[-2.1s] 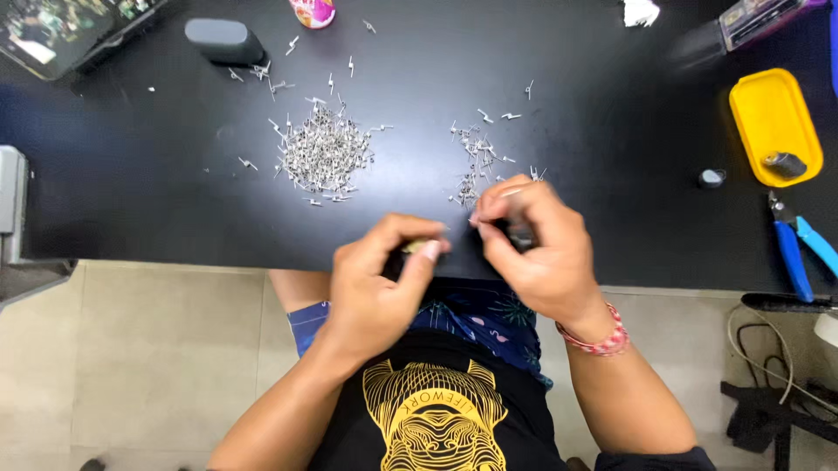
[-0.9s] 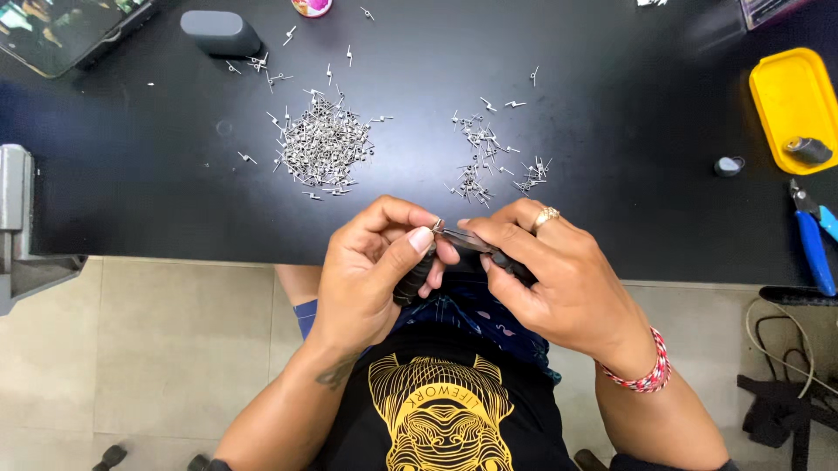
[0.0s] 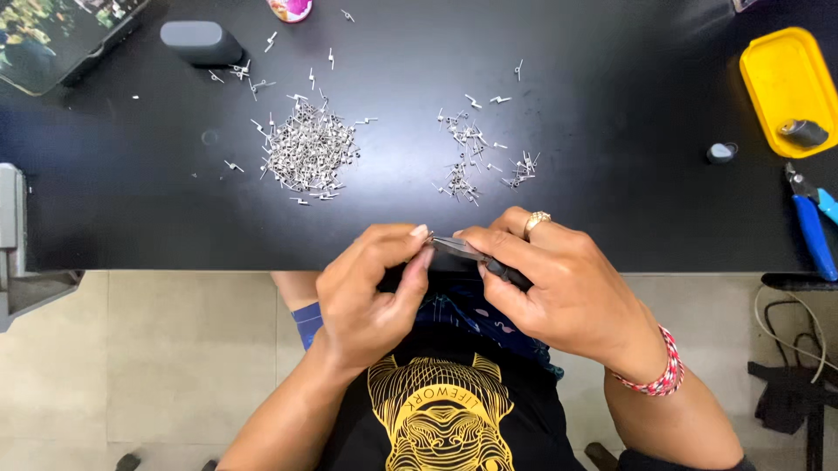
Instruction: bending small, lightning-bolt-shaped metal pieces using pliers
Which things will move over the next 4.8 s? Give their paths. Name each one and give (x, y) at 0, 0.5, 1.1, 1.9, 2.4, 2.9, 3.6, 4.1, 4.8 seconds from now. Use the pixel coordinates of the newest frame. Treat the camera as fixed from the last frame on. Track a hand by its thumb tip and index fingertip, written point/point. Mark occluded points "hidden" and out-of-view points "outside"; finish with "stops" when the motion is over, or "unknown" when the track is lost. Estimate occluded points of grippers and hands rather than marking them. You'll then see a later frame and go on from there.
black-handled flat-nose pliers: (483, 259) (491, 263) (472, 267) (471, 218) (519, 218) (527, 227) (520, 233) (485, 245) (475, 258)
black-handled tool with brass tip: (394, 275) (404, 278) (359, 253) (301, 221) (401, 249) (431, 263) (431, 265) (401, 272) (396, 270)
lightning-bolt metal piece: (431, 237) (428, 246) (418, 259) hidden hidden hidden hidden hidden hidden
lightning-bolt metal piece: hidden hidden hidden hidden hidden (470, 247) (464, 246) (421, 223) (420, 236)
left hand: (426, 251)/(420, 244) (416, 251)/(420, 247) (414, 265)/(411, 258) (319, 201)/(318, 185) (432, 241)/(437, 225) (460, 259)/(458, 229) (458, 256)/(452, 234) (409, 232)/(421, 225) (409, 230)/(413, 237)
right hand: (492, 264)/(457, 244) (493, 267)/(463, 240) (482, 262)/(452, 242) (495, 213)/(466, 212) (482, 219)/(487, 206) (485, 245)/(498, 226) (472, 249)/(492, 232) (492, 248)/(463, 223) (480, 263)/(447, 240)

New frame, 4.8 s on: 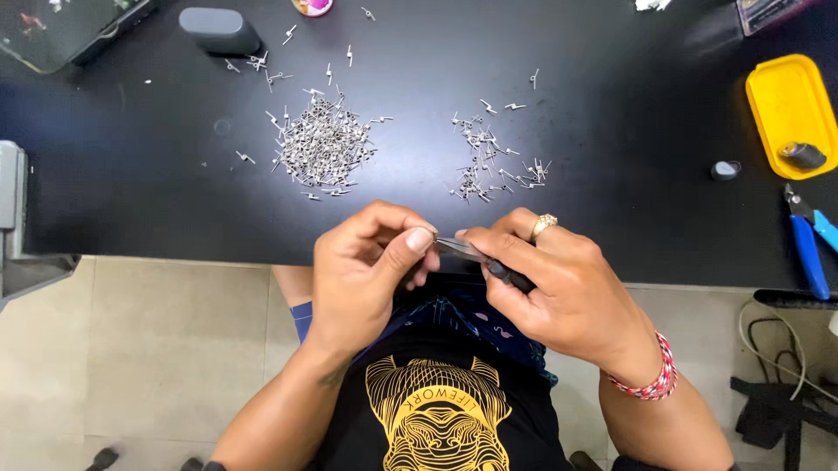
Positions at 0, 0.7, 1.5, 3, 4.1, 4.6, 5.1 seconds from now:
black-handled flat-nose pliers: (487, 262) (502, 259) (487, 293) (530, 224) (558, 244) (510, 259) (504, 259)
black-handled tool with brass tip: (410, 271) (414, 274) hidden hidden (459, 272) (426, 277) (425, 270)
lightning-bolt metal piece: (435, 238) (436, 238) (415, 290) hidden hidden hidden hidden
lightning-bolt metal piece: hidden hidden hidden hidden (502, 254) (449, 228) (452, 232)
left hand: (425, 231)/(427, 239) (429, 246)/(432, 239) (410, 288)/(407, 287) (432, 240)/(446, 229) (489, 266)/(488, 257) (441, 238)/(445, 234) (452, 253)/(465, 230)
right hand: (492, 267)/(461, 243) (504, 260)/(478, 238) (498, 290)/(468, 266) (547, 226)/(526, 213) (511, 258)/(530, 244) (519, 266)/(489, 236) (518, 273)/(485, 246)

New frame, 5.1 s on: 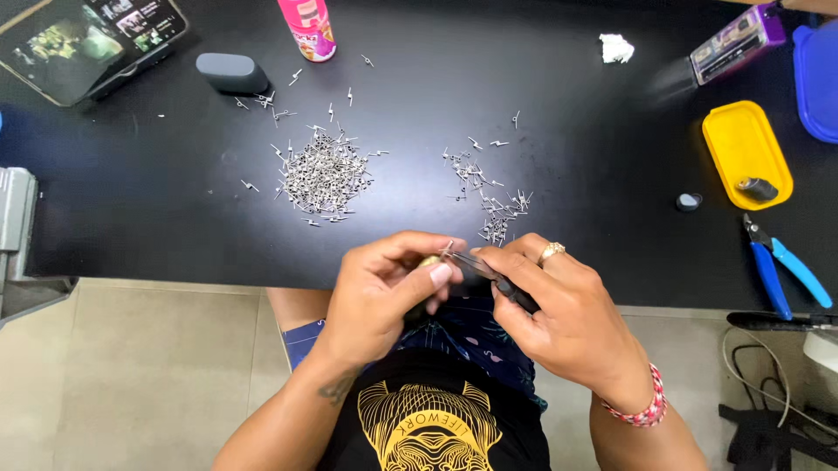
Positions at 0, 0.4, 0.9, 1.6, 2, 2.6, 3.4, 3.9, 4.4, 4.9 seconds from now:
black-handled flat-nose pliers: (495, 275) (488, 284) (491, 287) (504, 281) (488, 299) (579, 268) (562, 255) (539, 259) (499, 276) (498, 282)
black-handled tool with brass tip: (422, 285) (397, 274) (415, 284) hidden hidden hidden (453, 287) (437, 284) (428, 293) (414, 274)
lightning-bolt metal piece: (446, 250) (440, 260) (441, 266) (433, 264) (438, 289) (353, 237) hidden hidden hidden hidden
lightning-bolt metal piece: hidden hidden hidden hidden hidden hidden (499, 276) (479, 267) (452, 252) (447, 256)
left hand: (447, 269)/(459, 248) (433, 258)/(433, 257) (438, 281)/(431, 278) (431, 271)/(427, 264) (433, 292)/(431, 291) (342, 230)/(312, 217) (484, 282)/(493, 272) (465, 272)/(474, 263) (443, 260)/(448, 258) (452, 269)/(440, 251)
right hand: (508, 289)/(477, 263) (499, 297)/(471, 267) (500, 294)/(468, 273) (513, 280)/(484, 255) (503, 293)/(472, 277) (567, 267)/(567, 261) (511, 272)/(529, 259) (505, 271)/(511, 255) (504, 279)/(482, 252) (509, 296)/(479, 266)

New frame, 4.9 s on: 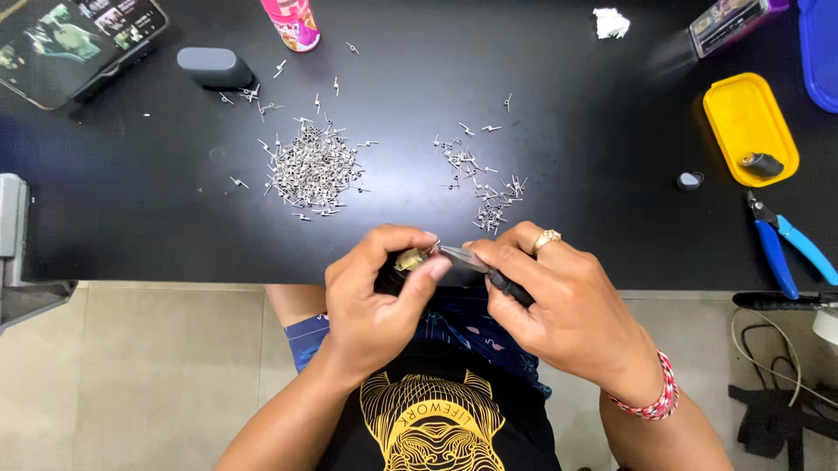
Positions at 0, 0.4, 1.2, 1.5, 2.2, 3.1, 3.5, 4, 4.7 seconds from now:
black-handled flat-nose pliers: (488, 271) (489, 275) (558, 241) (509, 240) (547, 243) (481, 267) (480, 269) (482, 279) (479, 285)
black-handled tool with brass tip: (402, 266) (400, 284) (313, 256) (282, 246) (444, 280) (411, 288) (398, 262) (401, 280) (406, 307)
lightning-bolt metal piece: hidden hidden hidden hidden (487, 266) (433, 246) (428, 240) (431, 261) (427, 274)
left hand: (440, 259)/(428, 241) (438, 270)/(430, 256) (338, 221)/(342, 209) (315, 217)/(303, 170) (470, 274)/(482, 255) (422, 253)/(428, 251) (427, 256)/(431, 233) (427, 277)/(426, 267) (422, 280)/(426, 273)
right hand: (500, 284)/(469, 254) (500, 285)/(466, 260) (548, 245)/(540, 237) (521, 242)/(499, 232) (492, 265)/(512, 247) (487, 271)/(463, 244) (489, 279)/(464, 253) (485, 285)/(458, 267) (478, 284)/(457, 273)

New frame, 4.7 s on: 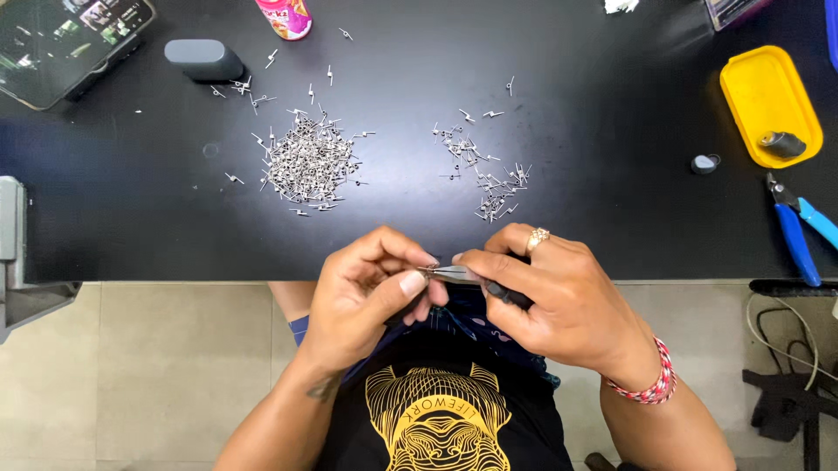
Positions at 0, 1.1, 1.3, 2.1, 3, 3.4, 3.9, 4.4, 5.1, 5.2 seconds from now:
black-handled flat-nose pliers: (482, 280) (513, 212) (533, 237) (523, 225) (510, 245) (503, 247) (481, 260) (475, 261) (482, 272) (480, 277)
black-handled tool with brass tip: (406, 304) (402, 258) (425, 272) (433, 262) (414, 280) (422, 283) (399, 283) (390, 258) (395, 286) (401, 299)
lightning-bolt metal piece: hidden hidden (479, 248) (472, 246) (453, 262) (455, 267) (421, 238) (421, 234) (430, 247) (427, 259)
left hand: (422, 275)/(426, 269) (423, 257)/(434, 237) (461, 265)/(470, 250) (463, 257)/(471, 234) (441, 269)/(449, 257) (450, 273)/(453, 258) (409, 248)/(417, 242) (419, 248)/(421, 230) (424, 264)/(419, 257) (424, 274)/(408, 276)
right hand: (481, 278)/(459, 268) (522, 210)/(506, 207) (484, 247)/(496, 234) (477, 242)/(485, 221) (458, 266)/(474, 246) (463, 266)/(471, 245) (490, 260)/(462, 239) (487, 270)/(459, 243) (491, 280)/(459, 259) (481, 282)/(456, 263)

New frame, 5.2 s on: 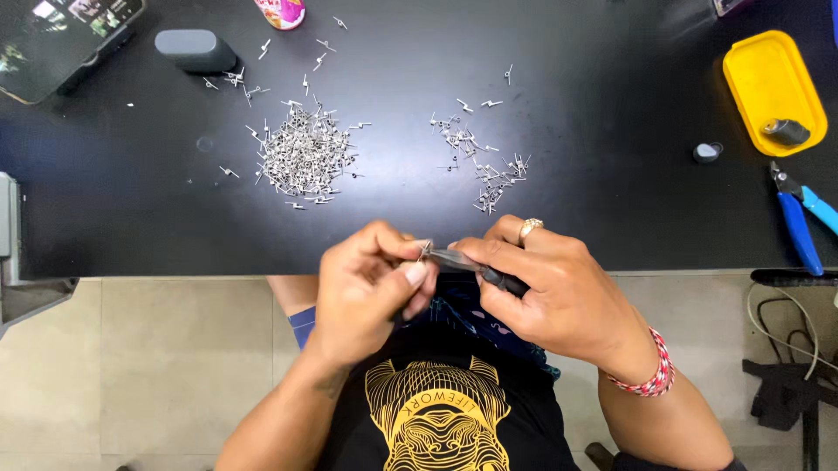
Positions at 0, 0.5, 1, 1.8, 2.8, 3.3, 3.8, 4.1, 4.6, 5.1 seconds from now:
black-handled flat-nose pliers: (479, 268) (494, 260) (474, 277) (504, 230) (497, 234) (480, 243) (480, 250) (477, 254) (478, 268) (544, 225)
black-handled tool with brass tip: (399, 290) (400, 283) (353, 261) (276, 225) (409, 264) (402, 270) (394, 248) (393, 254) (406, 272) (357, 264)
lightning-bolt metal piece: (426, 250) (421, 244) (423, 267) hidden hidden hidden hidden hidden hidden hidden
lightning-bolt metal piece: hidden hidden hidden hidden (456, 244) (422, 222) (427, 224) (424, 231) (423, 253) (368, 216)
left hand: (423, 265)/(407, 267) (419, 252)/(415, 221) (418, 271)/(417, 268) (255, 183)/(267, 172) (450, 250)/(446, 244) (415, 232)/(420, 227) (423, 239)/(424, 219) (436, 243)/(416, 231) (417, 267)/(419, 253) (361, 232)/(363, 217)
right hand: (480, 273)/(455, 254) (499, 266)/(471, 240) (485, 275)/(453, 255) (514, 228)/(491, 220) (464, 242)/(472, 232) (485, 245)/(461, 221) (486, 263)/(464, 233) (483, 265)/(457, 239) (482, 269)/(457, 253) (534, 228)/(525, 216)

